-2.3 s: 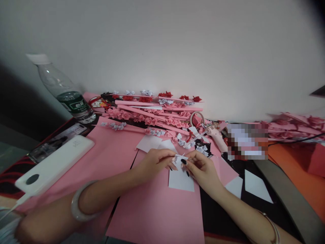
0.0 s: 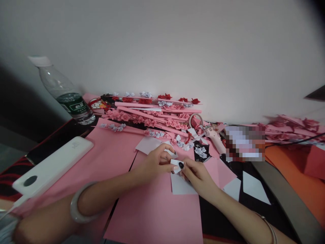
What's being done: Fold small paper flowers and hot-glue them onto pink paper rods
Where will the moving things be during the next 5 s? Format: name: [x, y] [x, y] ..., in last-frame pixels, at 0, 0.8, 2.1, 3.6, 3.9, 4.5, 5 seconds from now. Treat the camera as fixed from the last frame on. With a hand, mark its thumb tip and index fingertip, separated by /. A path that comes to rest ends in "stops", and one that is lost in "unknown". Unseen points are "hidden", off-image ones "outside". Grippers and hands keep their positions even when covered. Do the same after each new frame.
small white folded paper flower: [176, 165] [175, 175] [177, 165] [178, 170] [179, 170] [177, 167] [177, 166]
left hand: [178, 169]/[174, 156] [177, 183]/[184, 166] [180, 166]/[181, 169] [179, 174]/[179, 177] [181, 173]/[178, 180] [180, 169]/[177, 177] [179, 168]/[176, 175]
right hand: [181, 166]/[185, 177] [179, 174]/[185, 184] [182, 164]/[181, 166] [181, 168]/[185, 177] [185, 162]/[182, 169] [186, 165]/[175, 158] [184, 166]/[175, 156]

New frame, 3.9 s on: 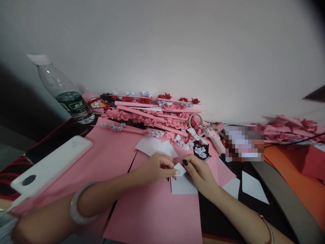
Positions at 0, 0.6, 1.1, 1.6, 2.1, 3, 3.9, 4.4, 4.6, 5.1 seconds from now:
small white folded paper flower: [179, 169] [177, 167] [177, 166] [177, 170] [178, 174] [179, 170] [178, 160] [177, 164] [178, 169] [178, 165]
left hand: [181, 173]/[178, 180] [180, 169]/[177, 177] [179, 168]/[176, 175] [179, 174]/[176, 180] [179, 173]/[179, 180] [182, 173]/[180, 179] [180, 164]/[180, 167] [181, 168]/[181, 172] [184, 174]/[181, 178] [180, 167]/[179, 173]
right hand: [185, 162]/[182, 168] [185, 164]/[175, 157] [184, 166]/[175, 156] [178, 169]/[179, 170] [180, 169]/[179, 172] [180, 168]/[188, 176] [190, 160]/[183, 159] [182, 165]/[181, 164] [179, 166]/[184, 171] [193, 166]/[179, 166]

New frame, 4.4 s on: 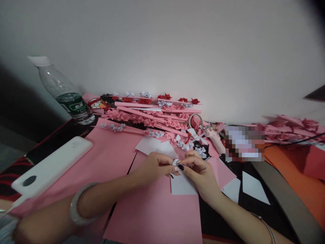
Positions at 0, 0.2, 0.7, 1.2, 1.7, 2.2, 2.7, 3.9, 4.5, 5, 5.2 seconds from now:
small white folded paper flower: [177, 165] [178, 169] [178, 166] [178, 164] [179, 171] [178, 174] [180, 171] [179, 174] [177, 165] [178, 174] [180, 163]
left hand: [181, 169]/[180, 172] [183, 174]/[181, 178] [180, 167]/[178, 173] [180, 167]/[179, 172] [183, 175]/[180, 180] [183, 176]/[176, 180] [184, 173]/[179, 179] [182, 178]/[181, 183] [178, 166]/[172, 173] [176, 182]/[173, 180] [176, 165]/[174, 165]
right hand: [182, 166]/[181, 165] [179, 167]/[183, 172] [193, 166]/[178, 167] [191, 164]/[179, 163] [185, 165]/[185, 171] [183, 169]/[182, 176] [183, 162]/[185, 167] [180, 169]/[187, 181] [190, 161]/[191, 170] [180, 172]/[185, 178] [184, 164]/[183, 170]

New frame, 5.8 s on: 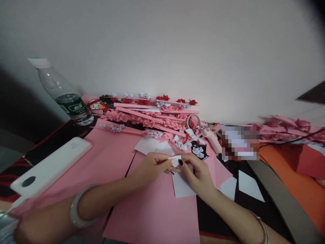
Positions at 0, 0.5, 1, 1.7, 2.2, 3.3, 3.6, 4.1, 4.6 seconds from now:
small white folded paper flower: [175, 161] [175, 162] [172, 160] [177, 173] [177, 173] [177, 173] [177, 173] [176, 168] [175, 165]
left hand: [175, 161]/[180, 166] [177, 158]/[181, 165] [175, 155]/[177, 165] [182, 175]/[178, 181] [181, 176]/[180, 187] [182, 175]/[179, 184] [182, 175]/[179, 185] [178, 170]/[180, 177] [179, 166]/[179, 174]
right hand: [183, 163]/[177, 159] [184, 164]/[177, 161] [181, 173]/[174, 159] [180, 167]/[185, 177] [177, 169]/[175, 170] [180, 167]/[183, 172] [179, 166]/[184, 174] [178, 165]/[179, 168] [185, 162]/[178, 169]

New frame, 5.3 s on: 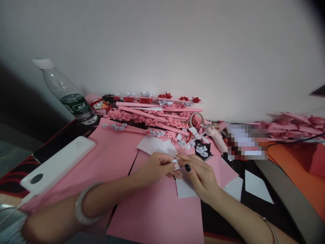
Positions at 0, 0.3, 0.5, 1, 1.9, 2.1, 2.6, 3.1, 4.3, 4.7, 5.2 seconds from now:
small white folded paper flower: [176, 164] [178, 168] [179, 172] [178, 165] [177, 160] stops
left hand: [180, 165]/[181, 173] [182, 169]/[181, 177] [182, 174]/[180, 183] [175, 165]/[178, 167] [176, 160]/[178, 163] [176, 159]/[179, 162] [175, 160]/[177, 161] [177, 165]/[176, 165] [169, 158]/[173, 162] [173, 163]/[177, 160] [172, 163]/[170, 166]
right hand: [188, 168]/[177, 164] [184, 164]/[184, 169] [181, 168]/[185, 178] [184, 162]/[186, 169] [186, 161]/[182, 161] [187, 161]/[183, 161] [186, 161]/[182, 161] [183, 163]/[181, 166] [184, 165]/[178, 164] [184, 164]/[180, 166] [183, 162]/[184, 164]

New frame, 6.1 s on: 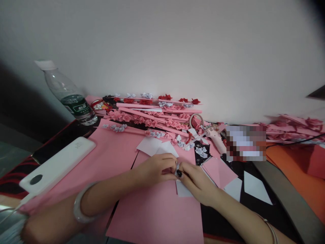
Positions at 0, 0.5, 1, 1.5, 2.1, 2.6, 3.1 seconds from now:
left hand: [179, 177]/[172, 176] [179, 178]/[172, 176] [178, 178]/[174, 177] [176, 173]/[177, 176] [174, 174]/[175, 177] [173, 171]/[172, 174] [172, 166]/[171, 170]
right hand: [180, 173]/[182, 179] [181, 173]/[181, 181] [181, 175]/[183, 181] [183, 174]/[187, 181] [182, 176]/[186, 183] [182, 176]/[186, 182] [184, 170]/[180, 172]

